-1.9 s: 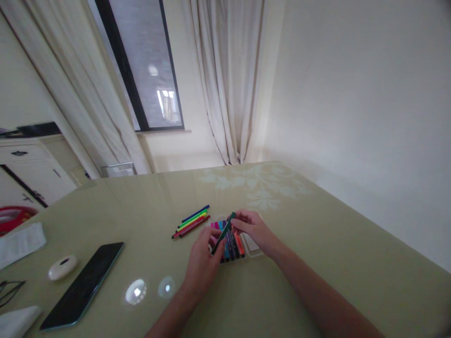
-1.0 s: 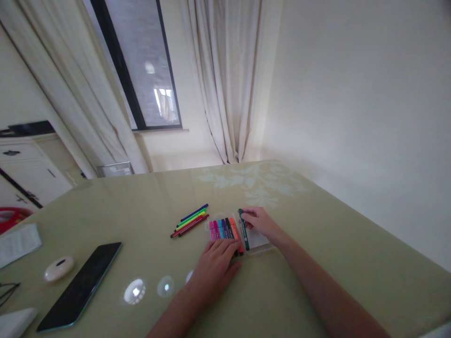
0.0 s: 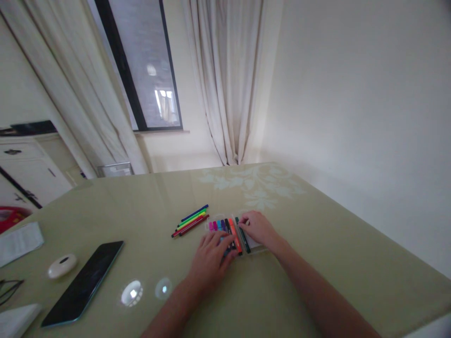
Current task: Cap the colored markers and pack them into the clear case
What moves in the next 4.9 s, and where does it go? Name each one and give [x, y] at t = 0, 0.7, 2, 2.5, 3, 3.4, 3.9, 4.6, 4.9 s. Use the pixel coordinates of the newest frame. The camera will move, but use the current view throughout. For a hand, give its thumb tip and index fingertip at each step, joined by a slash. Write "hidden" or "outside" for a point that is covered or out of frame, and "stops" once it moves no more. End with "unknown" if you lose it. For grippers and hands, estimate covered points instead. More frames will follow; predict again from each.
dark reddish-brown marker: [195, 225] [196, 221] [247, 232] stops
red marker: [187, 227] [187, 227] [187, 227] [187, 227] [187, 227] [192, 228] [229, 229] [238, 226] [254, 228]
left hand: [231, 249]/[235, 239] [192, 224]/[190, 227] [241, 266]/[249, 244] [247, 268]/[250, 243] [234, 252]/[237, 238] [187, 229]/[185, 230] [222, 235]/[225, 239] [230, 246]/[235, 235] [243, 266]/[254, 245]
right hand: [241, 224]/[239, 227] [240, 225]/[235, 225] [243, 224]/[241, 225] [243, 224]/[241, 228] [243, 227]/[244, 231] [244, 224]/[244, 230] [232, 224]/[231, 231] [242, 213]/[238, 215] [248, 214]/[246, 215]

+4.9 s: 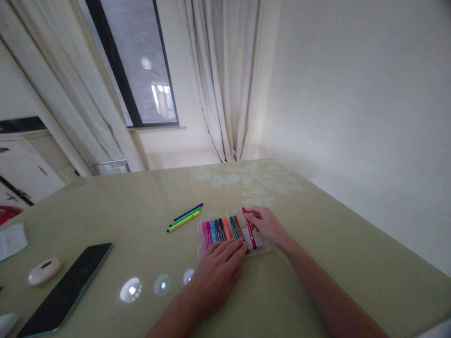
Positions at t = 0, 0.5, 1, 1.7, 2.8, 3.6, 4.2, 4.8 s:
red marker: [249, 228] [244, 232] [247, 234] hidden [234, 239] stops
yellow marker: [184, 222] [184, 222] [184, 220] [225, 230] [241, 236] [242, 237] [238, 239] [238, 239]
bright green marker: [185, 218] [185, 218] [185, 218] [185, 218] [185, 218] [186, 222] [224, 232] [244, 236]
left hand: [238, 267]/[250, 246] [255, 279]/[256, 251] [180, 226]/[181, 222] [216, 236]/[217, 237] [236, 263]/[250, 251] [181, 226]/[182, 225] [221, 241]/[221, 236] [238, 268]/[246, 247]
right hand: [244, 213]/[242, 214] [243, 222]/[243, 226] [241, 222]/[242, 224] [229, 222]/[229, 232] [238, 225]/[238, 229] [237, 224]/[237, 228] [232, 218]/[228, 223] [239, 223]/[239, 221]

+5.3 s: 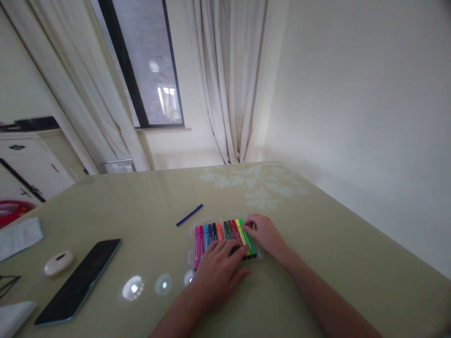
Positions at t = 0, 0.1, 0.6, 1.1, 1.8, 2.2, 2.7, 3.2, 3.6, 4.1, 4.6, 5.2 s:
dark blue marker: [190, 215] [190, 215] [195, 216] [242, 224] [252, 236] [252, 234] [251, 231] [254, 233] [254, 234] [228, 227] [225, 235] [227, 229]
clear plastic marker case: [225, 240] [225, 240] [225, 240] [225, 240] [225, 240] [225, 240] [225, 237] [228, 237] [227, 237] [222, 229] [226, 234] [228, 231]
left hand: [243, 263]/[246, 244] [221, 240]/[226, 230] [187, 220]/[188, 221] [236, 253]/[241, 247] [238, 262]/[248, 249] [233, 252]/[234, 247] [197, 221]/[195, 229] [203, 222]/[199, 220] [202, 223]/[201, 221] [223, 236]/[216, 217] [224, 244]/[223, 223] [227, 245]/[226, 226]
right hand: [245, 227]/[244, 228] [245, 227]/[245, 228] [243, 218]/[244, 228] [241, 213]/[240, 223] [249, 226]/[248, 225] [249, 223]/[251, 226] [249, 217]/[251, 227] [253, 221]/[245, 215] [253, 219]/[246, 216] [238, 223]/[229, 218] [234, 237]/[225, 221] [233, 243]/[220, 234]

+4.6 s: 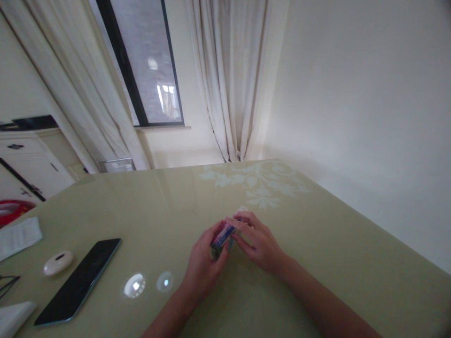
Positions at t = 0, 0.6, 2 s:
right hand: [235, 236]/[226, 221] [234, 243]/[221, 233] [233, 243]/[218, 237]

